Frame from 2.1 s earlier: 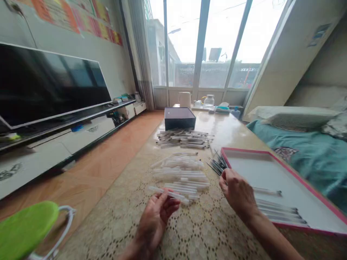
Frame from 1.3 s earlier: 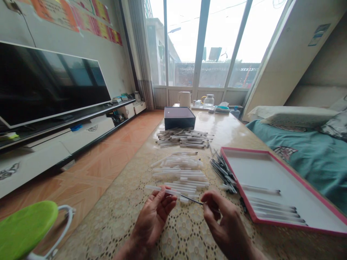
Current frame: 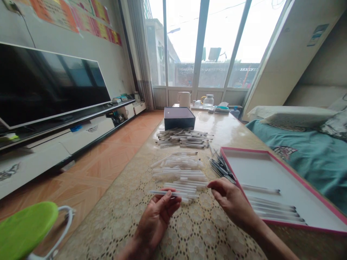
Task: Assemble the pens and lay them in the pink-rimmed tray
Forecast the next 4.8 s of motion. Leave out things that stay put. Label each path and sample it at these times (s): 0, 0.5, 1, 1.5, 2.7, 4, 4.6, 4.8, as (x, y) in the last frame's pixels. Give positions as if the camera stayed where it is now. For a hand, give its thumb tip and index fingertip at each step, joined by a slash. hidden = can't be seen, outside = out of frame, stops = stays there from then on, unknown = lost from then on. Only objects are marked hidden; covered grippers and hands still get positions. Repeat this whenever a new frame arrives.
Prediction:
translucent white pen barrel: (165, 193) (167, 193) (170, 195) (171, 196) (174, 197) (174, 198) (175, 202) (195, 186)
small black pen end plug: (208, 186) (191, 196) (191, 197) (192, 199) (195, 201) (195, 202) hidden hidden
left hand: (172, 194)/(171, 190) (174, 196)/(173, 192) (175, 196)/(175, 193) (176, 197)/(177, 195) (177, 197)/(179, 196) (178, 198)/(179, 196) (187, 206)/(187, 199) (186, 214)/(185, 200)
right hand: (212, 190)/(209, 190) (191, 199)/(191, 200) (192, 200)/(192, 201) (193, 201)/(193, 205) (195, 201)/(194, 208) (195, 202)/(194, 211) (191, 210)/(186, 206) (202, 195)/(198, 198)

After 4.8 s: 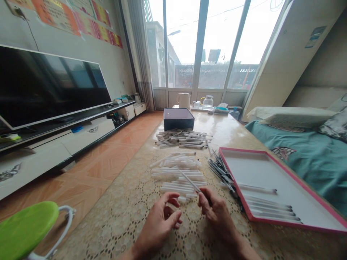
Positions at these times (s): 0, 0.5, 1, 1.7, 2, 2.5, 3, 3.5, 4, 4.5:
translucent white pen barrel: (193, 185) (206, 177) (203, 185) (184, 202) (183, 202) (183, 205) (184, 202) (255, 179) (258, 193) (262, 197)
small translucent pen cap: (182, 199) (183, 199) (178, 187) (170, 196) (170, 197) (172, 201) (173, 198) hidden hidden hidden
left hand: (183, 212)/(183, 198) (180, 200)/(183, 203) (180, 188)/(181, 187) (171, 193)/(171, 199) (171, 194)/(171, 200) (174, 198)/(174, 201) (177, 198)/(178, 194) (174, 194)/(174, 192) (171, 194)/(171, 192) (171, 203)/(177, 196)
right hand: (199, 194)/(195, 197) (209, 187)/(205, 191) (208, 194)/(204, 198) (193, 210)/(192, 215) (193, 211)/(193, 216) (191, 212)/(193, 220) (191, 208)/(195, 221) (265, 185)/(261, 183) (254, 187)/(250, 185) (220, 176)/(220, 175)

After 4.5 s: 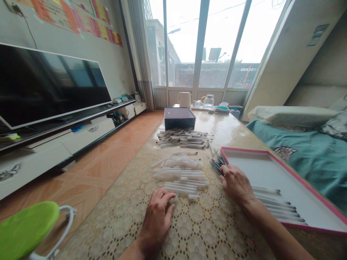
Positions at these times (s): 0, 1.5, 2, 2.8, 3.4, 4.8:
translucent white pen barrel: hidden (168, 178) (169, 192) (179, 202) (176, 195) (177, 196)
thin black ink refill: (219, 168) (190, 203) (198, 197) hidden hidden hidden
left hand: (174, 204)/(180, 197) (166, 184)/(166, 185) (158, 189)/(158, 189) (185, 200)/(186, 200) (172, 194)/(174, 192) (178, 195)/(179, 193)
right hand: (222, 176)/(222, 175) (196, 206)/(196, 211) (204, 200)/(207, 207) (202, 204)/(196, 202) (229, 185)/(224, 183) (198, 200)/(197, 200)

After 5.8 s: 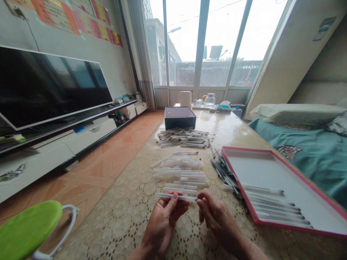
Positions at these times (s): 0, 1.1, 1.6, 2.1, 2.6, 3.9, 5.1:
translucent white pen barrel: (177, 197) (178, 197) (179, 199) (201, 181) (209, 181) (188, 204) hidden
small translucent pen cap: hidden hidden hidden (194, 200) (195, 200) (178, 199) hidden
left hand: (178, 195)/(180, 195) (179, 195)/(180, 195) (183, 197)/(185, 197) (192, 215)/(190, 198) (189, 204)/(197, 208) (180, 196)/(180, 201) (180, 193)/(180, 191)
right hand: (198, 201)/(198, 209) (199, 201)/(200, 211) (200, 198)/(202, 216) (207, 193)/(204, 201) (216, 189)/(210, 194) (197, 210)/(198, 215) unknown

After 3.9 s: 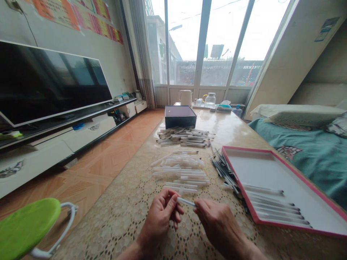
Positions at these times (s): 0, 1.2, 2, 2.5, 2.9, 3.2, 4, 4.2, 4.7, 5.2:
translucent white pen barrel: (189, 204) hidden (270, 196) stops
translucent white pen barrel: hidden hidden (181, 186) (181, 186) (181, 186) (181, 185) (169, 189) (167, 187) (186, 200) (177, 191)
thin black ink refill: hidden hidden hidden (216, 162) (197, 188) (192, 198) (203, 196) (200, 197) hidden hidden
left hand: (180, 196)/(180, 200) (180, 192)/(180, 190) (180, 194)/(178, 192) (182, 200)/(181, 198) (170, 195)/(178, 190) (169, 190)/(173, 191) (159, 185)/(161, 186) (158, 183)/(159, 185) (187, 197)/(188, 198) (174, 191)/(175, 190)

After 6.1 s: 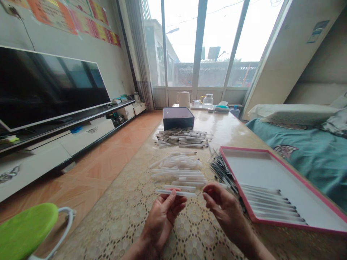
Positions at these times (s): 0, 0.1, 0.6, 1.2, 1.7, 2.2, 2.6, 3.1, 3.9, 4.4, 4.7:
translucent white pen barrel: (177, 193) (177, 193) (178, 194) (179, 194) (180, 196) (179, 195) (180, 195) (181, 197) (201, 185) (206, 181) (203, 183)
small black pen end plug: (204, 191) (202, 194) (198, 197) (199, 197) (200, 200) (199, 199) (200, 199) hidden hidden hidden hidden
left hand: (177, 193)/(176, 191) (177, 192)/(176, 191) (179, 194)/(180, 193) (180, 193)/(180, 193) (181, 194)/(180, 194) (180, 194)/(181, 193) (181, 194)/(181, 193) (182, 195)/(183, 195) (191, 209)/(193, 195) (182, 181)/(188, 180) (182, 181)/(183, 181)
right hand: (206, 194)/(206, 197) (202, 198)/(201, 198) (199, 200)/(198, 200) (200, 201)/(199, 206) (201, 200)/(202, 215) (200, 200)/(200, 207) (200, 199)/(200, 205) (201, 200)/(202, 213) (206, 193)/(204, 200) (210, 190)/(207, 195) (210, 192)/(205, 193)

